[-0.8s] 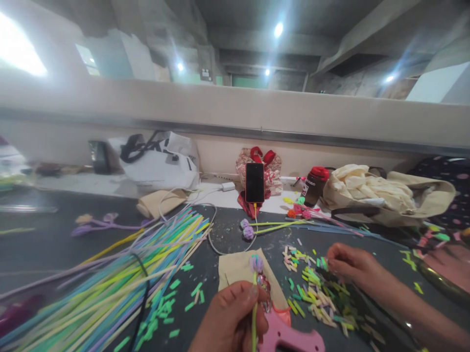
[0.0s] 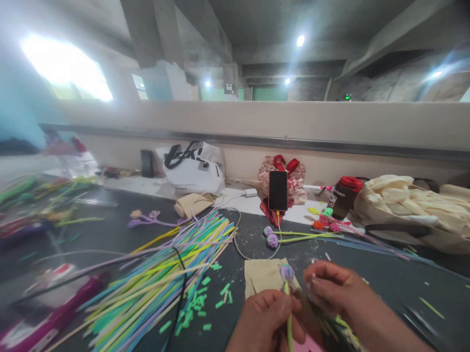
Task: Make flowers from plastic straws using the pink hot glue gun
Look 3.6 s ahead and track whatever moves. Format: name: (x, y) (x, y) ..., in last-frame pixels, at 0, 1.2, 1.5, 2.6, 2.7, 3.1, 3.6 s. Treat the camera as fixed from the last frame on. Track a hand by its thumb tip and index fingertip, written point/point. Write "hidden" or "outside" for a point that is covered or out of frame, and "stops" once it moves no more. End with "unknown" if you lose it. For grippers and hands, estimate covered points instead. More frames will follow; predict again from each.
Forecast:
purple straw flower with yellow-green stem: (287, 284) (285, 285) (281, 284) (288, 292) (289, 292) (294, 299) (296, 301)
short pale purple straw piece: (313, 277) (295, 292) (290, 296) (296, 305) (299, 295) (301, 294) (302, 297)
left hand: (293, 297)/(297, 314) (293, 300)/(290, 316) (287, 297)/(284, 308) (286, 309)/(293, 321) (289, 308)/(296, 325) (292, 314)/(301, 338) (295, 318)/(303, 340)
right hand: (306, 281)/(305, 285) (291, 302)/(295, 311) (290, 292)/(288, 300) (303, 301)/(298, 310) (307, 293)/(303, 302) (310, 289)/(307, 298) (309, 288)/(306, 299)

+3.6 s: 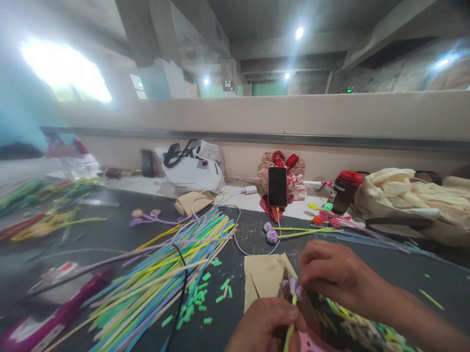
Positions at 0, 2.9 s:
purple straw flower with yellow-green stem: (294, 294) (270, 265)
left hand: (293, 311)/(301, 331) (277, 282)/(277, 292)
right hand: (306, 282)/(304, 293) (272, 315)/(279, 333)

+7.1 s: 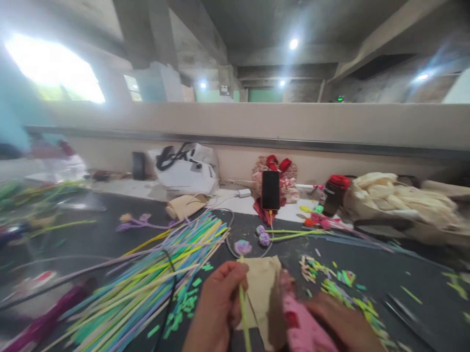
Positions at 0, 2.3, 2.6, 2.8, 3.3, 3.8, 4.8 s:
pink hot glue gun: (300, 323) (298, 341) stops
purple straw flower with yellow-green stem: (242, 258) hidden (273, 274) (274, 278) (277, 284) stops
short pale purple straw piece: hidden hidden (343, 276) (324, 278) (282, 297) (283, 300) (287, 304)
right hand: (301, 338)/(295, 310) (345, 276)/(344, 282) (339, 266)/(337, 274) (323, 281)/(319, 281) (282, 303)/(285, 312) (286, 306)/(293, 317) (290, 300)/(293, 317)

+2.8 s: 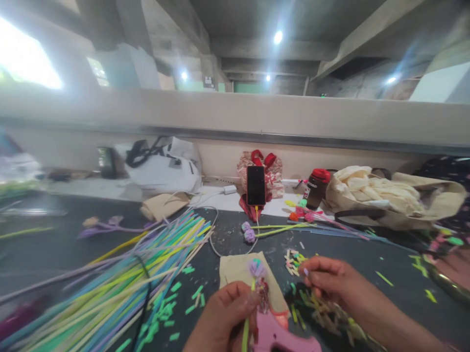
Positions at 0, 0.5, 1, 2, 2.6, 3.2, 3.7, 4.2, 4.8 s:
purple straw flower with yellow-green stem: (255, 278) (258, 284) (257, 286) (257, 285) (266, 297) (274, 313) (276, 319) (276, 319) (275, 314)
short pale purple straw piece: (305, 272) (264, 296) (265, 298) (268, 303) hidden hidden hidden hidden hidden
left hand: (260, 292)/(250, 311) (261, 305)/(255, 310) (263, 302)/(255, 314) (261, 303)/(256, 320) (272, 314)/(268, 334) (272, 331)/outside (273, 340)/outside stops
right hand: (305, 275)/(301, 275) (264, 302)/(267, 311) (267, 305)/(275, 315) (271, 299)/(275, 315) (289, 304)/(285, 316) (289, 300)/(291, 314) (287, 300)/(289, 316) (287, 298)/(288, 319) (288, 295)/(283, 310)

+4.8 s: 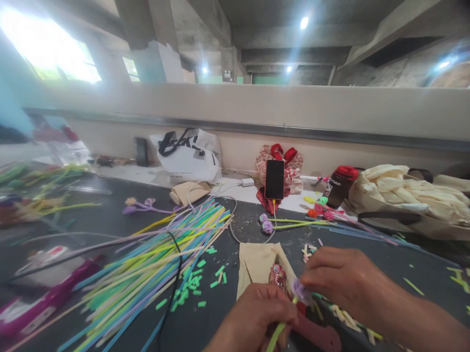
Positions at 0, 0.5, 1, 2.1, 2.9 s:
purple straw flower with yellow-green stem: (297, 297) (301, 294) hidden (285, 274) (296, 283)
left hand: (295, 317)/(295, 329) (298, 307)/(293, 317) unknown
right hand: (310, 282)/(304, 295) (325, 268)/(316, 272) (320, 269)/(307, 272) (323, 290)/(325, 304) (296, 274)/(286, 261)

